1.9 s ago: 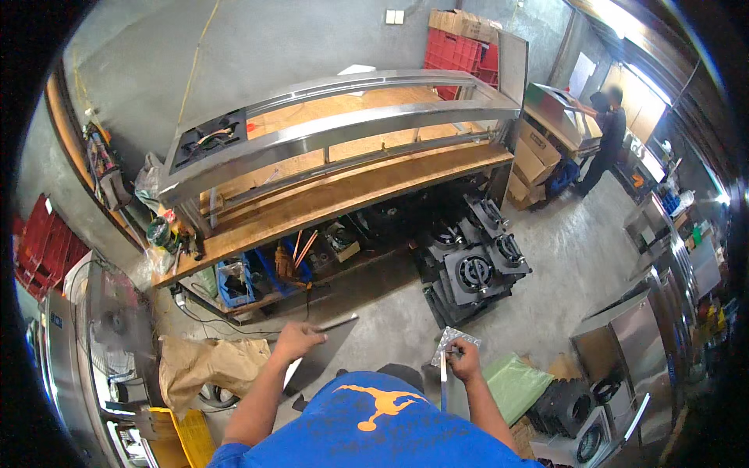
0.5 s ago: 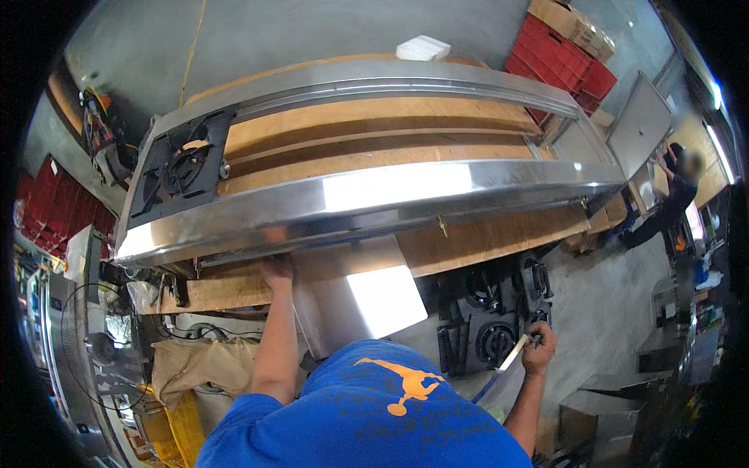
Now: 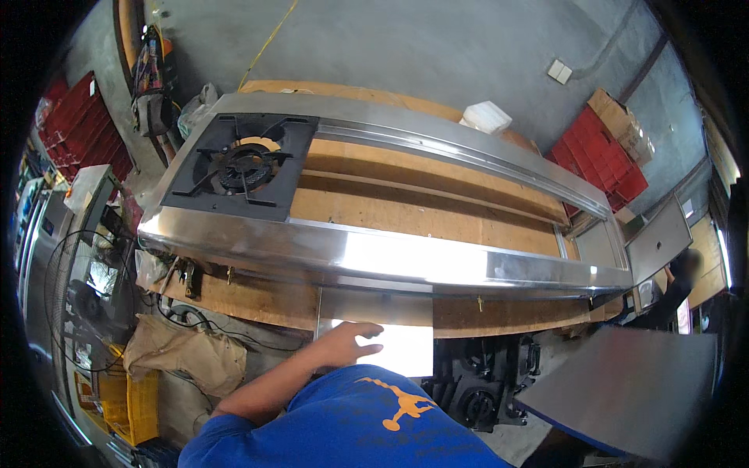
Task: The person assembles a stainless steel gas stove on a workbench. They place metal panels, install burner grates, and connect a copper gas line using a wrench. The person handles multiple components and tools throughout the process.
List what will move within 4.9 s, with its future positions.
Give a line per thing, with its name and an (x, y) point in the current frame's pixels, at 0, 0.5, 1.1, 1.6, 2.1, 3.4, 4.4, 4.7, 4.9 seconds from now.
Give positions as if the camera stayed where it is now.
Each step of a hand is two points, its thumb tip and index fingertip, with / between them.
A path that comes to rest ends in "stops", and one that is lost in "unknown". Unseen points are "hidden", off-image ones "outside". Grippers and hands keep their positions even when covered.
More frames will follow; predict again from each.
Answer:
stainless steel panel: (626, 386) (511, 212) (400, 170) (388, 177) (384, 180) (376, 180) (378, 181) (397, 186) (383, 187)
black square burner grate: (243, 165) (243, 165) (243, 165) (243, 165) (243, 169) (240, 167) (237, 166) (246, 148) (246, 148)
left hand: (379, 349)/(378, 329) (376, 168)/(396, 178) (337, 154)/(326, 169) (331, 162)/(318, 149) (298, 177)/(277, 153) (320, 204)/(309, 163) (325, 184)/(314, 137) (385, 181)/(368, 116) (367, 159)/(353, 112)
right hand: (667, 371)/(679, 340) (639, 281)/(659, 214) (490, 193)/(482, 167) (462, 188)/(463, 174) (470, 192)/(469, 179) (480, 198)/(473, 189) (466, 187)/(464, 182) (462, 187)/(460, 183) (456, 188)/(457, 183)

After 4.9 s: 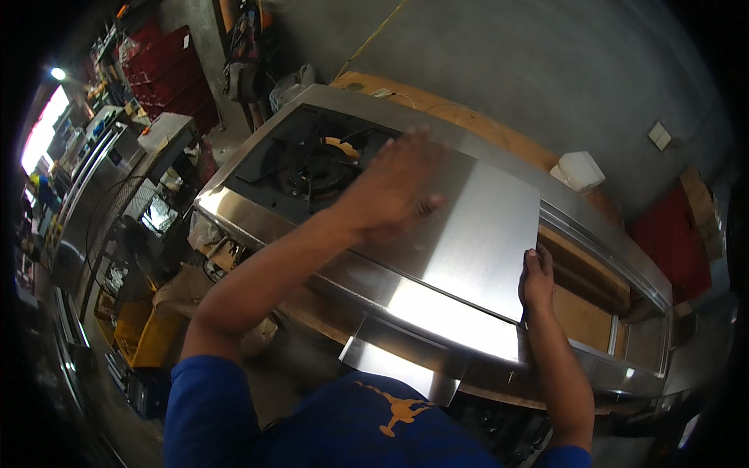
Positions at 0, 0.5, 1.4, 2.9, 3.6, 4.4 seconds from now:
left hand: (443, 206)/(440, 146) (377, 188)/(355, 158) (377, 175)/(361, 166) (387, 174)/(374, 165) (385, 183)/(387, 161) (377, 171)/(380, 154)
right hand: (530, 250)/(533, 243) (538, 249)/(537, 244) (550, 211)/(538, 214) (535, 203)/(536, 205) (535, 331)/(543, 315) (450, 376)/(467, 374)

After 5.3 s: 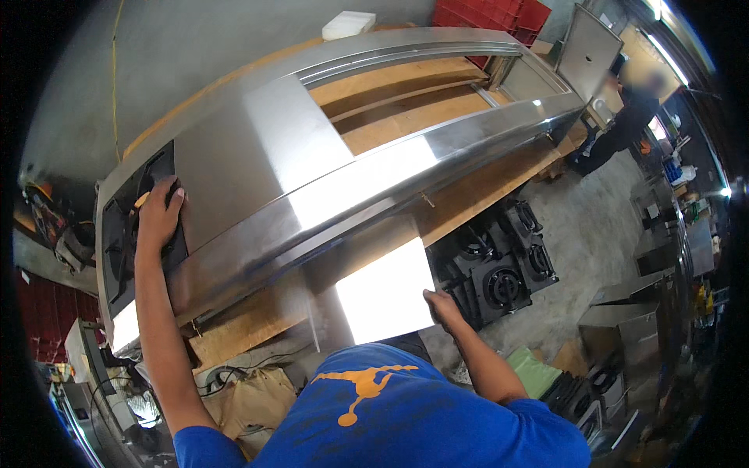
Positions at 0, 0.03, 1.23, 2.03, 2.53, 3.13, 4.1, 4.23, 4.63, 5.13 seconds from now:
stainless steel panel: (369, 287) (372, 288) (671, 193) (503, 59) (483, 69) (487, 72) (485, 75) (482, 72) (474, 75) (459, 87)
left hand: (178, 190)/(172, 177) (178, 191)/(172, 178) (444, 150)/(445, 127) (434, 45)/(439, 53) (445, 65)/(437, 76) (442, 67)/(440, 82) (444, 68)/(439, 85) (445, 69)/(439, 85) (449, 73)/(443, 84) (437, 78)/(428, 84)
right hand: (423, 288)/(423, 292) (430, 289)/(429, 296) (706, 280)/(714, 272) (548, 60)/(549, 73) (521, 70)/(524, 84) (524, 71)/(522, 77) outside outside (435, 34)/(436, 30) (426, 38)/(426, 34)

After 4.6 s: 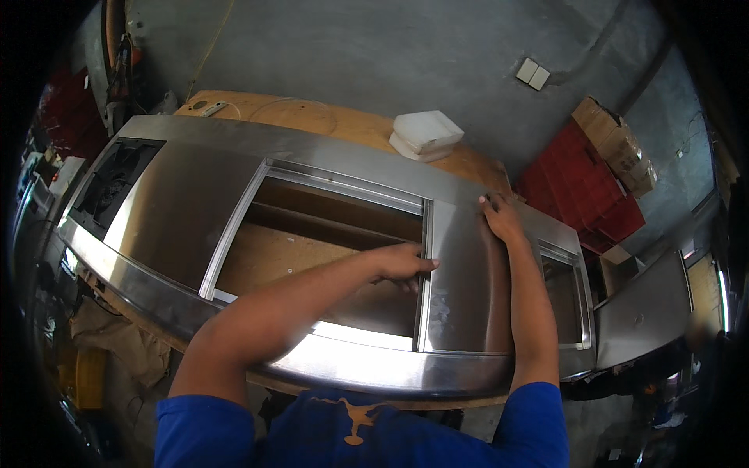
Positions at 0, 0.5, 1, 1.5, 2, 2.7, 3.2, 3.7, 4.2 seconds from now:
stainless steel panel: (474, 278) (445, 276) (446, 260) (432, 263) (437, 274) (442, 277) (443, 281) (449, 285) (453, 283)
left hand: (438, 261)/(430, 267) (412, 260)/(407, 258) (409, 242)/(404, 249) (402, 243)/(396, 248) (411, 250)/(397, 258) stops
right hand: (481, 198)/(491, 192) (464, 198)/(474, 192) (462, 196)/(475, 188) (457, 197)/(472, 188) (461, 199)/(476, 190) (461, 200)/(478, 192) (475, 72)/(508, 55) (488, 129)/(508, 117) (508, 199)/(528, 187)

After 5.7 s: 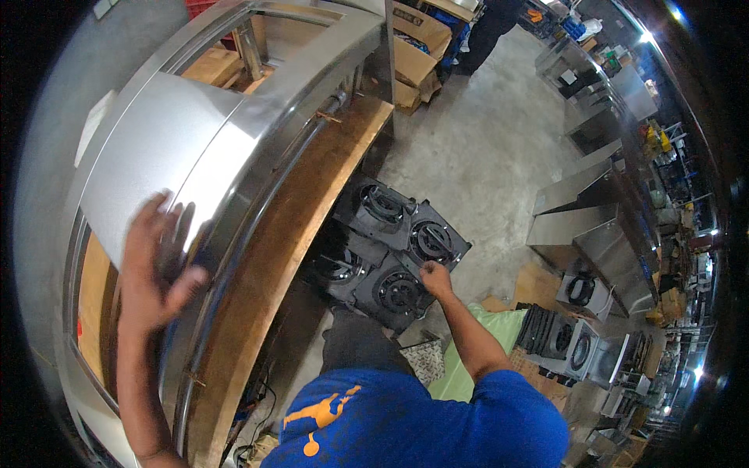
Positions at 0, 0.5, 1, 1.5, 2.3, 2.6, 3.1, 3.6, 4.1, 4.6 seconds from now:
black square burner grate: (380, 206) (380, 204) (380, 211) (379, 239) (435, 411) hidden hidden (71, 290) (92, 300) (95, 302)
left hand: (186, 269)/(161, 215) (188, 301)/(171, 271) (182, 292)/(168, 278) (187, 281)/(180, 260) outside unknown
right hand: (420, 265)/(422, 261) (386, 204)/(388, 194) (377, 220)/(379, 209) (386, 251)/(384, 236) (536, 385)/(582, 334) outside/(93, 430) (77, 318)/(66, 279) (81, 214)/(100, 186) (102, 220)/(116, 213) (102, 220)/(121, 205)

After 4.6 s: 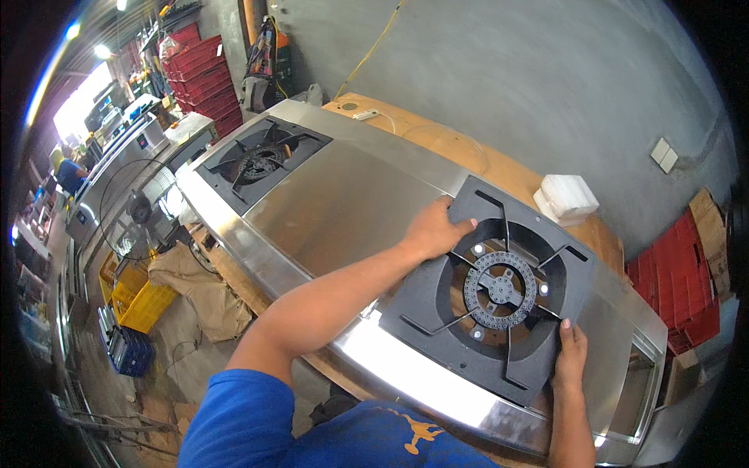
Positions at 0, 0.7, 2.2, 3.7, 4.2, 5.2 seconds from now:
stainless steel panel: (603, 345) (603, 345) (603, 345) (603, 345) (583, 357) (580, 361)
black square burner grate: (499, 290) (496, 291) (485, 297) (485, 296) (481, 292) (506, 310)
left hand: (475, 223)/(451, 206) (471, 228)/(449, 215) (455, 270)/(452, 250) (528, 305)/(519, 299) (527, 312)/(519, 303) (525, 293)/(528, 278)
right hand: (566, 320)/(560, 320) (563, 318)/(549, 323) (548, 324)/(544, 315) (646, 335)/(635, 343) (642, 344)/(617, 349) (620, 338)/(618, 346)

